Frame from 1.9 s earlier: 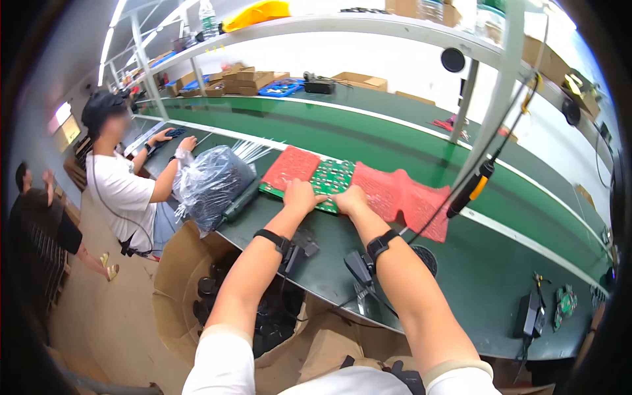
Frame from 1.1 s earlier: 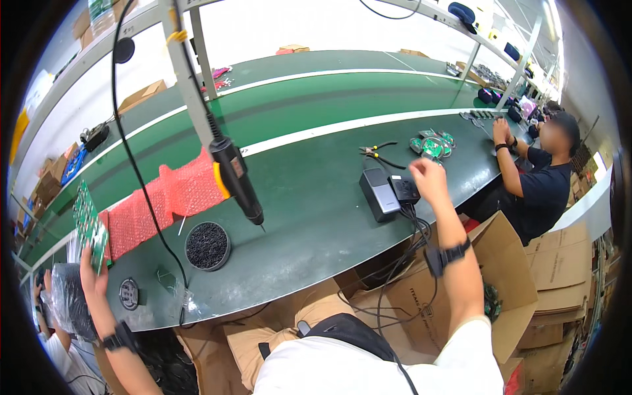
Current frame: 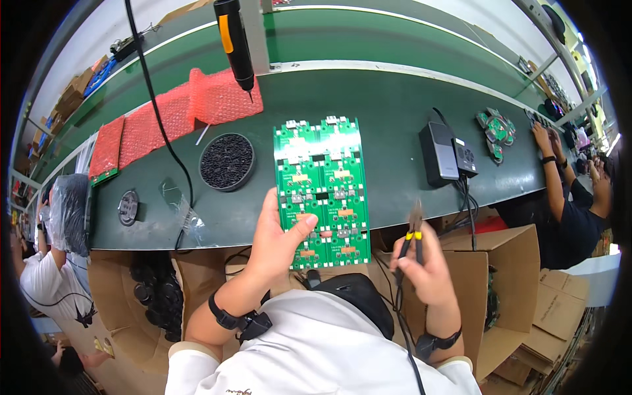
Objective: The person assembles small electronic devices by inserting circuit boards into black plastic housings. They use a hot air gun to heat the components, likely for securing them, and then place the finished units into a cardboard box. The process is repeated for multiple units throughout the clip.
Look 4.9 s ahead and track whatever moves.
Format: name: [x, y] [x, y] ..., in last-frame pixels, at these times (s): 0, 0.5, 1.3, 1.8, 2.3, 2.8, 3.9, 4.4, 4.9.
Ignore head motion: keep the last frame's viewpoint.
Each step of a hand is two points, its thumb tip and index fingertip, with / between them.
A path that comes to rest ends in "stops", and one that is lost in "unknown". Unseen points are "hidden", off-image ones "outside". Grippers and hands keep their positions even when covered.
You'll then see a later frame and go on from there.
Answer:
green circuit board panel: [322, 194] [342, 174] [349, 170] [362, 184] [364, 185] [356, 196] [336, 203] [334, 208] [333, 208]
yellow and black pliers: [414, 237] [393, 260] [391, 255] [404, 244] [405, 226] [401, 229] [387, 196] stops
left hand: [316, 215]/[304, 191] [337, 199]/[323, 173] [326, 172]/[331, 162] [339, 182]/[343, 170] [339, 194]/[343, 179] [325, 175]/[339, 168] [305, 187]/[317, 177] [304, 194]/[314, 182] [301, 192]/[314, 182]
right hand: [400, 259]/[405, 226] [378, 274]/[375, 253] [378, 270]/[371, 251] [391, 262]/[380, 244] [389, 237]/[388, 217] [384, 243]/[377, 222] [373, 207]/[367, 195] stops

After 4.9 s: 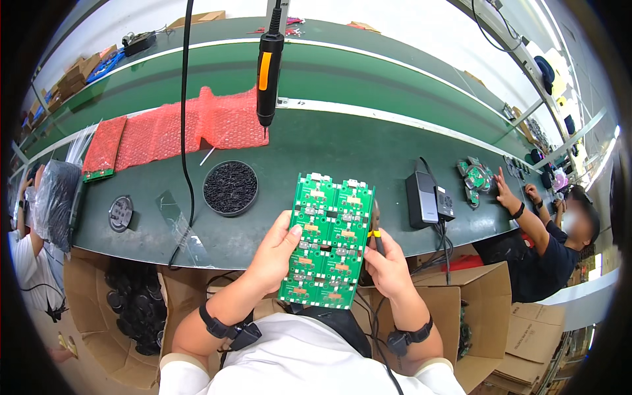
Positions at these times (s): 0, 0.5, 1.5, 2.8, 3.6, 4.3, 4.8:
green circuit board panel: [327, 242] [325, 239] [323, 211] [327, 215] [319, 206] [316, 211] [326, 219]
yellow and black pliers: [375, 234] [371, 254] [397, 225] [363, 281] [363, 284] [358, 284] [365, 261]
left hand: [300, 225]/[311, 217] [297, 218]/[310, 210] [258, 206]/[301, 198] [304, 220]/[304, 205] [297, 216]/[294, 197] [294, 218]/[294, 201] [300, 222]/[301, 205]
right hand: [362, 246]/[357, 233] [356, 266]/[349, 251] [375, 246]/[380, 226] [353, 296]/[345, 282] [351, 295]/[349, 280] [348, 299]/[342, 279] [353, 277]/[348, 262]

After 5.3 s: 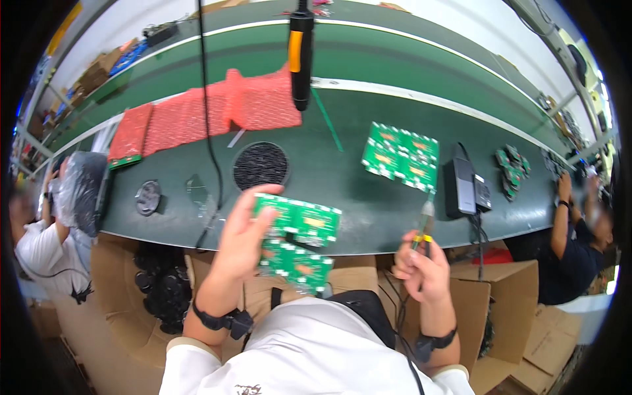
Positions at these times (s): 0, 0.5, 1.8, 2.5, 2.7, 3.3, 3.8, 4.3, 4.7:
green circuit board panel: [401, 156] [345, 173] [340, 214] [340, 225] [310, 237] [165, 161] hidden hidden hidden
yellow and black pliers: [424, 237] [390, 251] [382, 264] [385, 248] [396, 192] [358, 100] [349, 115] stops
thin green edge strip: hidden [392, 222] [378, 261] [371, 279] [358, 221] [243, 122] stops
green two-board circuit piece: [294, 267] [186, 167] stops
green two-board circuit piece: [297, 219] [169, 140] [172, 145] stops
small green circuit board: hidden hidden hidden hidden hidden hidden [244, 214] [248, 182] [271, 136]
small green circuit board: hidden hidden hidden hidden hidden hidden [218, 220] [211, 185] [202, 139]
left hand: [270, 208]/[276, 190] [152, 137]/[148, 136] [327, 202]/[329, 189] [328, 210]/[339, 205] [296, 222]/[303, 213] [158, 159]/[152, 160] [219, 196]/[202, 167] [213, 160]/[203, 148] [195, 143]/[179, 136]
right hand: [414, 254]/[407, 237] [380, 270]/[372, 256] [371, 282]/[360, 264] [382, 268]/[368, 252] [384, 209]/[377, 194] [353, 107]/[367, 96] [232, 210]/[236, 197] [241, 179]/[246, 169] [271, 135]/[272, 122]

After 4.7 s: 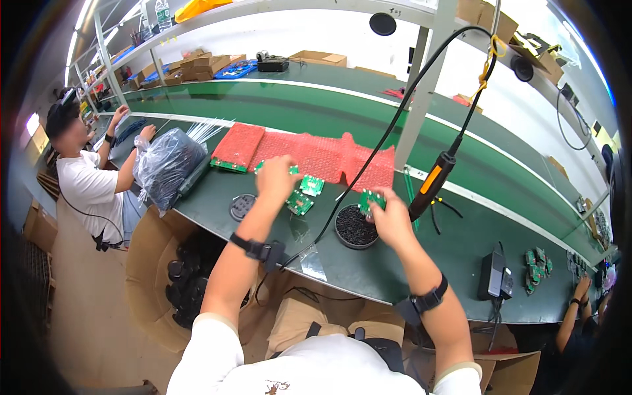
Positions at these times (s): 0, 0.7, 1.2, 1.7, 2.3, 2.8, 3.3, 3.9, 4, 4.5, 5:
round black plastic housing: [243, 207] [371, 278] [383, 276] [398, 271] [398, 271] [393, 271] [396, 268] stops
small green circuit board: [371, 202] [358, 186] [387, 225] [402, 276] [395, 262] [391, 278] [394, 266] hidden hidden hidden hidden
left hand: [303, 182]/[291, 170] [375, 303]/[379, 259] [379, 306]/[387, 253] [389, 282]/[394, 262] [390, 274]/[390, 260] [373, 305]/[388, 273] [385, 288]/[393, 265] [390, 285]/[393, 269] stops
right hand: [373, 202]/[374, 192] [361, 197]/[365, 186] [381, 237]/[395, 217] [401, 276]/[409, 263] [399, 270]/[401, 258] [399, 276]/[399, 268] [398, 288]/[399, 271] stops

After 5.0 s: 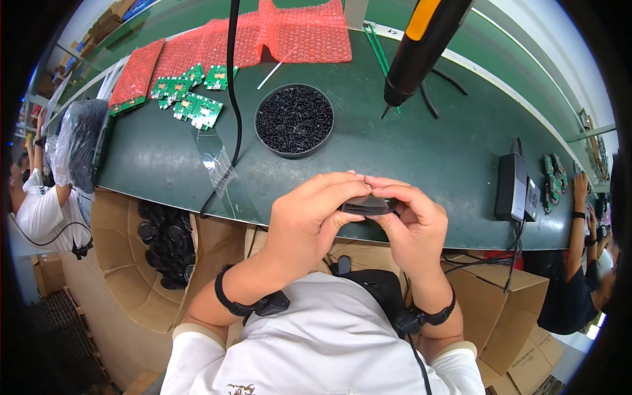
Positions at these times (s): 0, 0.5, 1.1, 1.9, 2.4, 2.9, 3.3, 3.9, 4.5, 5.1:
black and orange electric screwdriver: [425, 39] [425, 39] [425, 39] [425, 39] [425, 39] [425, 39] [398, 1] [469, 83] [486, 109] [482, 121]
small green circuit board: hidden [365, 188] hidden hidden [361, 203] stops
left hand: [356, 212]/[363, 187] [362, 207]/[359, 185] [359, 205]/[361, 184] [361, 224]/[357, 198] [344, 232]/[355, 212] [358, 256]/[359, 220] [296, 128]/[295, 116] [298, 121]/[293, 115] [333, 178]/[339, 172] [344, 193]/[350, 180]
right hand: [372, 209]/[374, 191] [370, 208]/[376, 188] [370, 208]/[377, 194] [376, 212]/[374, 202] [386, 227]/[373, 215] [373, 224]/[376, 195] [371, 30]/outside [393, 112]/[389, 54] [421, 104]/[416, 81] [415, 119]/[414, 84]

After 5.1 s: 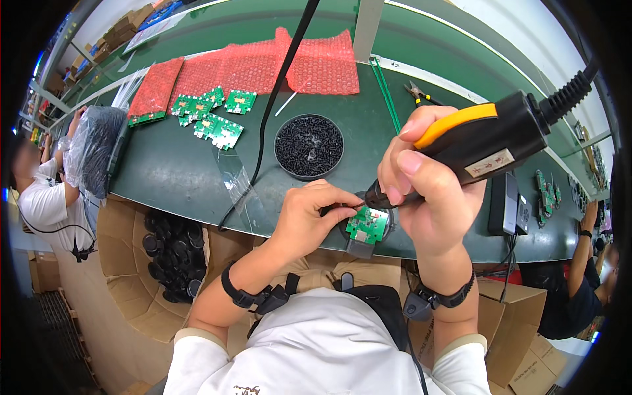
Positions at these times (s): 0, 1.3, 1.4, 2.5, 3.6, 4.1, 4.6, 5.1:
black and orange electric screwdriver: [466, 148] [447, 158] [449, 160] [430, 88] [366, 46] stops
green two-board circuit piece: [218, 130] [218, 130] [218, 130] [218, 130] [226, 131] [220, 131] [214, 150] [229, 140]
left hand: [351, 212]/[357, 201] [362, 223]/[363, 196] [362, 226]/[363, 195] [354, 264]/[373, 204] [238, 143]/[218, 125] [229, 151]/[224, 130] [189, 150]/[195, 143] [218, 144]/[213, 141]
right hand: [412, 151]/[412, 123] [368, 167]/[383, 140] [365, 164]/[383, 141] [403, 138]/[418, 104] [552, 190]/[554, 179] [281, 232]/[274, 223] [215, 145]/[224, 138] [230, 140]/[234, 138]

